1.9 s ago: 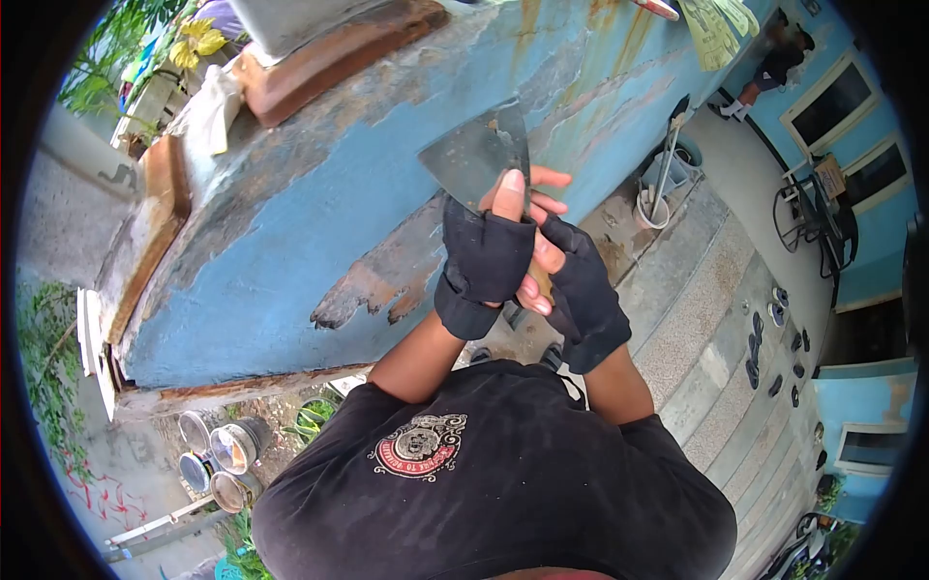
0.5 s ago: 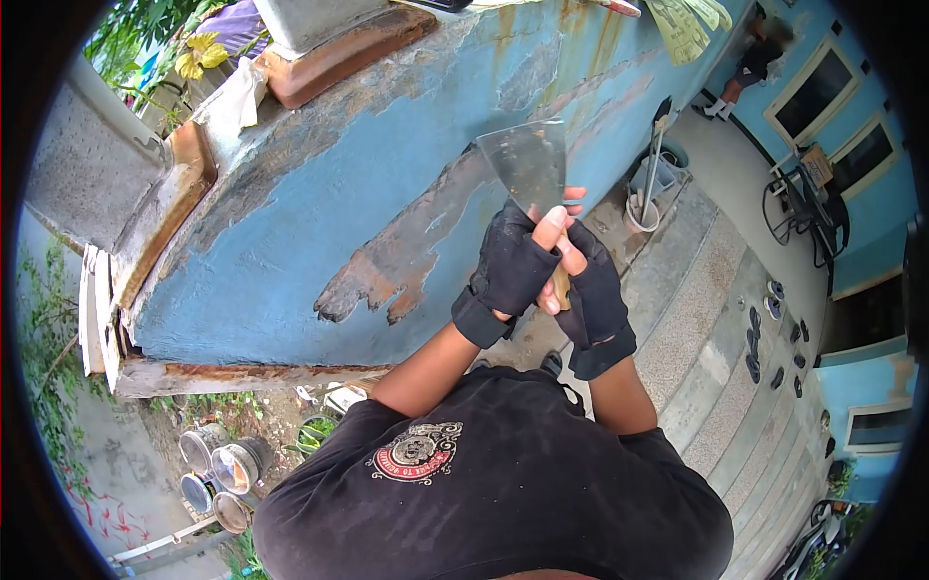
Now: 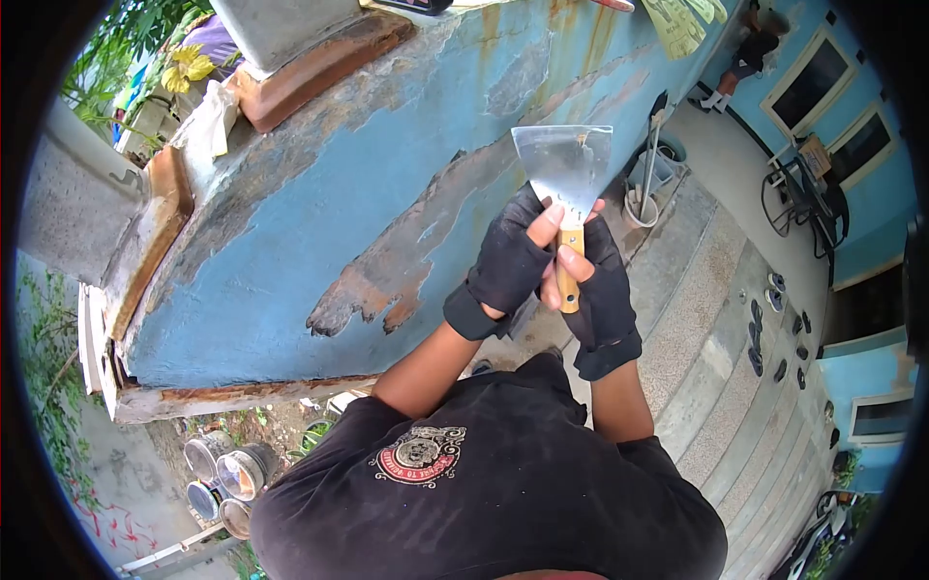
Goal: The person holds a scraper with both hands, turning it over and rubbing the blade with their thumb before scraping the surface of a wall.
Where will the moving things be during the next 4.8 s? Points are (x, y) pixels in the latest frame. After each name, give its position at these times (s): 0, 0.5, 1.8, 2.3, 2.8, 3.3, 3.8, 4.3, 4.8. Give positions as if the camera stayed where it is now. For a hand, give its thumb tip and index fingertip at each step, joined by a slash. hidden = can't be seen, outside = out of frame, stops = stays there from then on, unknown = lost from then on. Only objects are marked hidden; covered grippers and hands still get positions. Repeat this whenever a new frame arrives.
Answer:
metal scraper with wooden handle: (568, 196) (541, 168) (542, 163) (541, 159) (542, 155) (536, 146) stops
left hand: (562, 207)/(581, 201) (525, 154)/(563, 174) (528, 153)/(566, 170) (530, 147)/(563, 170) (531, 144)/(568, 165) (527, 137)/(560, 157) (523, 138)/(560, 152) (518, 130)/(560, 145) (522, 136)/(559, 158)
right hand: (570, 247)/(560, 208) (550, 206)/(529, 185) (552, 197)/(531, 181) (554, 196)/(533, 180) (556, 192)/(534, 179) (550, 188)/(529, 171) (549, 184)/(530, 169) stops

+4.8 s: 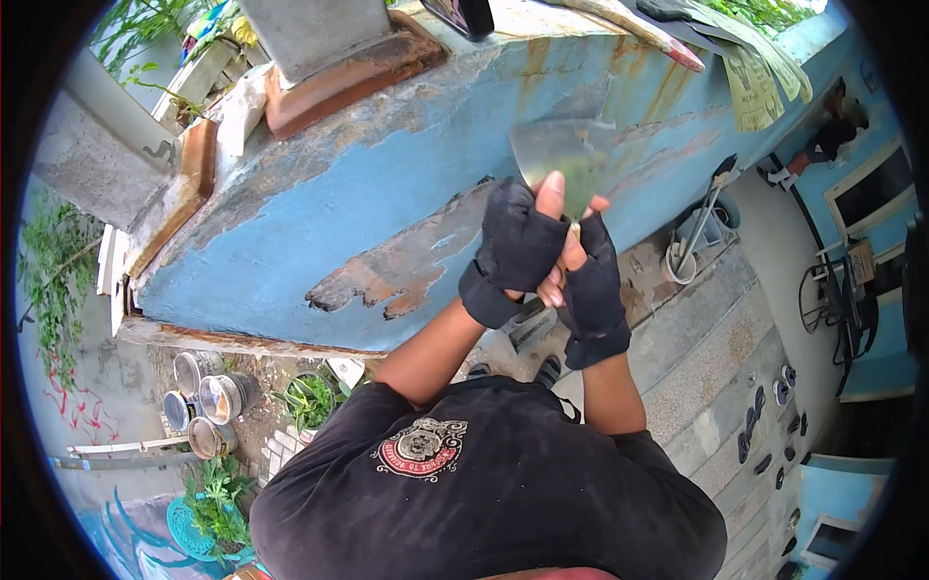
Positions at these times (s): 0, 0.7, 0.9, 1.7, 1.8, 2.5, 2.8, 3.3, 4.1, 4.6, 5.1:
metal scraper with wooden handle: (568, 187) (602, 239) (632, 264) (702, 345) (703, 338) (710, 250) (696, 222) (653, 220) (587, 165) (595, 155) (589, 152)
left hand: (554, 178)/(589, 207) (542, 233)/(553, 213) (572, 258)/(585, 238) (656, 311)/(669, 299) (655, 300)/(669, 288) (684, 228)/(687, 214) (689, 217)/(682, 207) (668, 210)/(664, 200) (600, 138)/(602, 131) (601, 135)/(591, 125) (593, 135)/(592, 128)
right hand: (570, 236)/(558, 204) (595, 271)/(583, 262) (624, 298)/(615, 286) (681, 367)/(680, 355) (682, 362)/(681, 350) (706, 277)/(699, 266) (710, 250)/(694, 237) (668, 251)/(655, 248) (639, 224)/(596, 186) (647, 219)/(625, 202) (636, 212)/(640, 221)

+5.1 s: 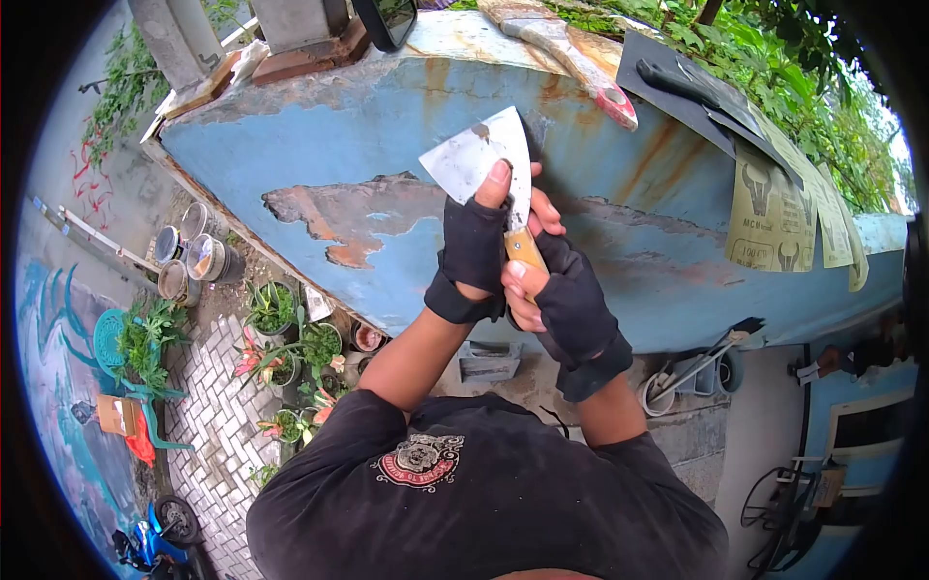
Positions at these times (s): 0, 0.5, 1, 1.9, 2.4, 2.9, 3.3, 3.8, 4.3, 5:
metal scraper with wooden handle: (496, 186) (495, 190) (495, 196) (495, 197) (485, 169) (492, 196) (493, 191) (486, 183) (483, 179) (494, 202)
left hand: (500, 169)/(532, 173) (500, 172)/(530, 177) (497, 173)/(531, 183) (500, 179)/(527, 186) (490, 151)/(524, 158) (497, 174)/(529, 183) (494, 169)/(528, 181) (487, 165)/(524, 177) (485, 158)/(521, 172) (494, 173)/(528, 187)

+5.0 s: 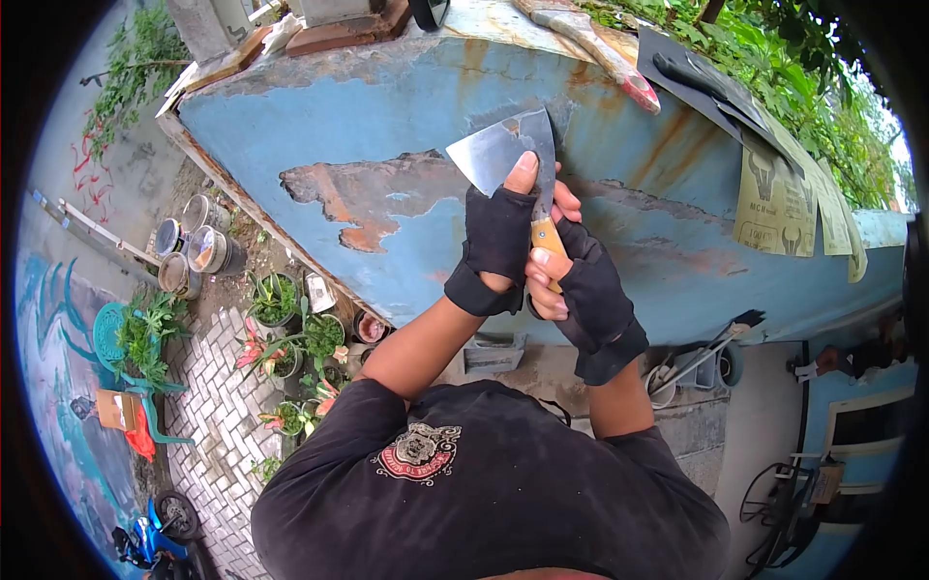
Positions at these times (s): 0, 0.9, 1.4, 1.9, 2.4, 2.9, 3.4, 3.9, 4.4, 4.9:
metal scraper with wooden handle: (523, 178) (522, 174) (496, 175) (474, 195) (502, 171) (534, 287) (528, 293) (557, 312) (568, 321) (471, 283)
left hand: (524, 150)/(552, 167) (526, 150)/(550, 164) (501, 156)/(526, 170) (477, 181)/(514, 196) (470, 254)/(499, 254) (453, 240)/(502, 285) (466, 270)/(502, 307) (465, 274)/(494, 295) (463, 276)/(497, 284) (451, 266)/(497, 277)
right hand: (538, 247)/(538, 250) (537, 246)/(532, 231) (513, 252)/(508, 243) (481, 264)/(477, 245) (484, 237)/(516, 190) (480, 305)/(512, 282) (491, 309)/(501, 296) (504, 319)/(520, 298) (518, 324)/(538, 307) (449, 309)/(434, 295)

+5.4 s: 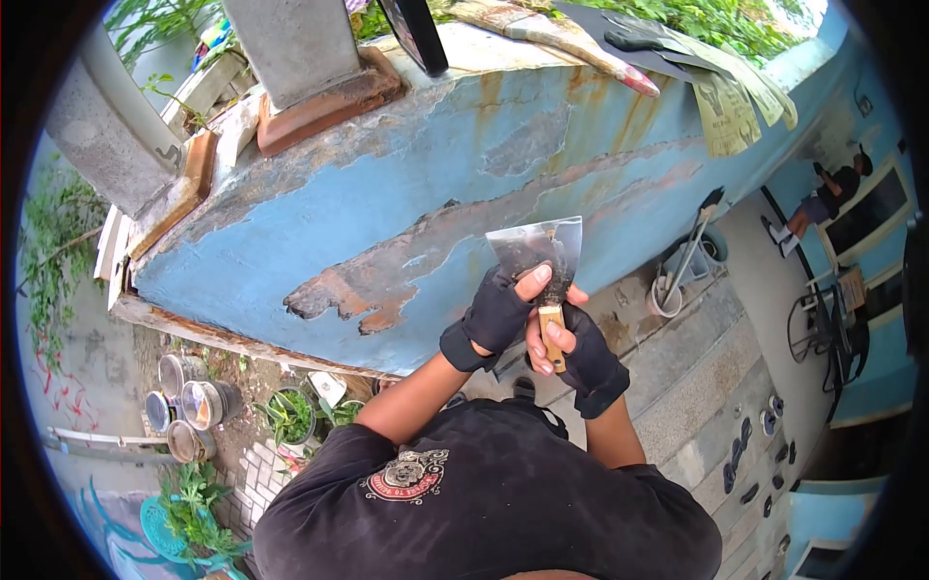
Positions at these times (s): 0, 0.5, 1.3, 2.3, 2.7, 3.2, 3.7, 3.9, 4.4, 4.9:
metal scraper with wooden handle: (544, 278) (584, 215) (585, 173) (581, 175) (585, 175) (582, 173) (582, 172) (580, 171) (581, 180) (584, 178)
left hand: (544, 265)/(565, 280) (570, 181)/(595, 194) (571, 137)/(594, 158) (567, 140)/(586, 149) stops
right hand: (551, 323)/(532, 327) (617, 253)/(587, 252) (608, 210)/(601, 208) (602, 217)/(595, 208) (599, 216)/(600, 230) (599, 215)/(593, 204) (599, 215)/(603, 232) (597, 213)/(602, 229) (597, 220)/(589, 227) (598, 218)/(590, 206)

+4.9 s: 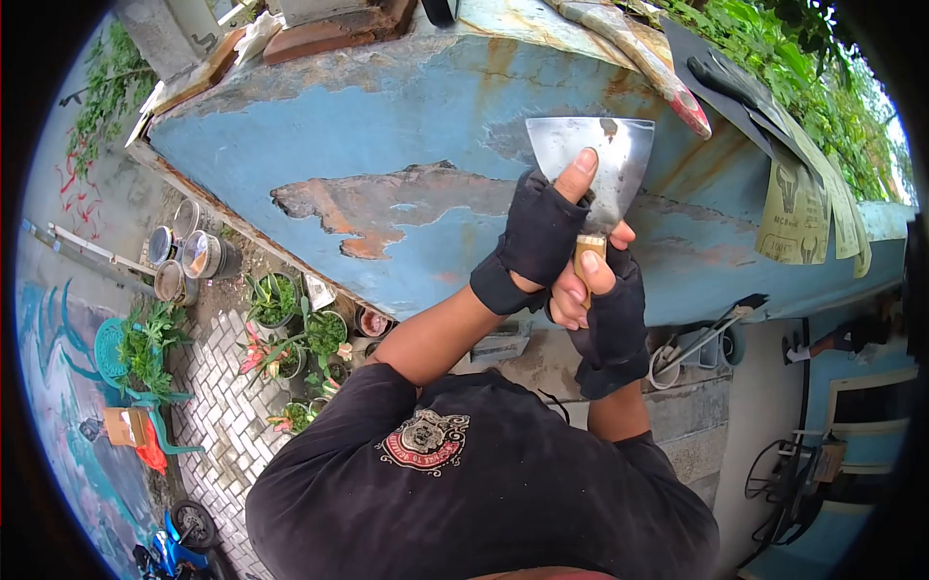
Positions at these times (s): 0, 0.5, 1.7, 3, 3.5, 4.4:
metal scraper with wooden handle: (592, 197) (588, 189) (583, 204) (570, 210) (598, 274) (501, 290)
left hand: (586, 146)/(611, 173) (585, 142)/(610, 171) (579, 152)/(603, 186) (571, 164)/(597, 199) (509, 315)/(540, 273) (442, 383)/(502, 311)
right hand: (588, 247)/(589, 231) (588, 243)/(588, 231) (579, 255)/(571, 256) (565, 267)/(559, 279) (544, 313)/(563, 278) (476, 329)/(488, 295)

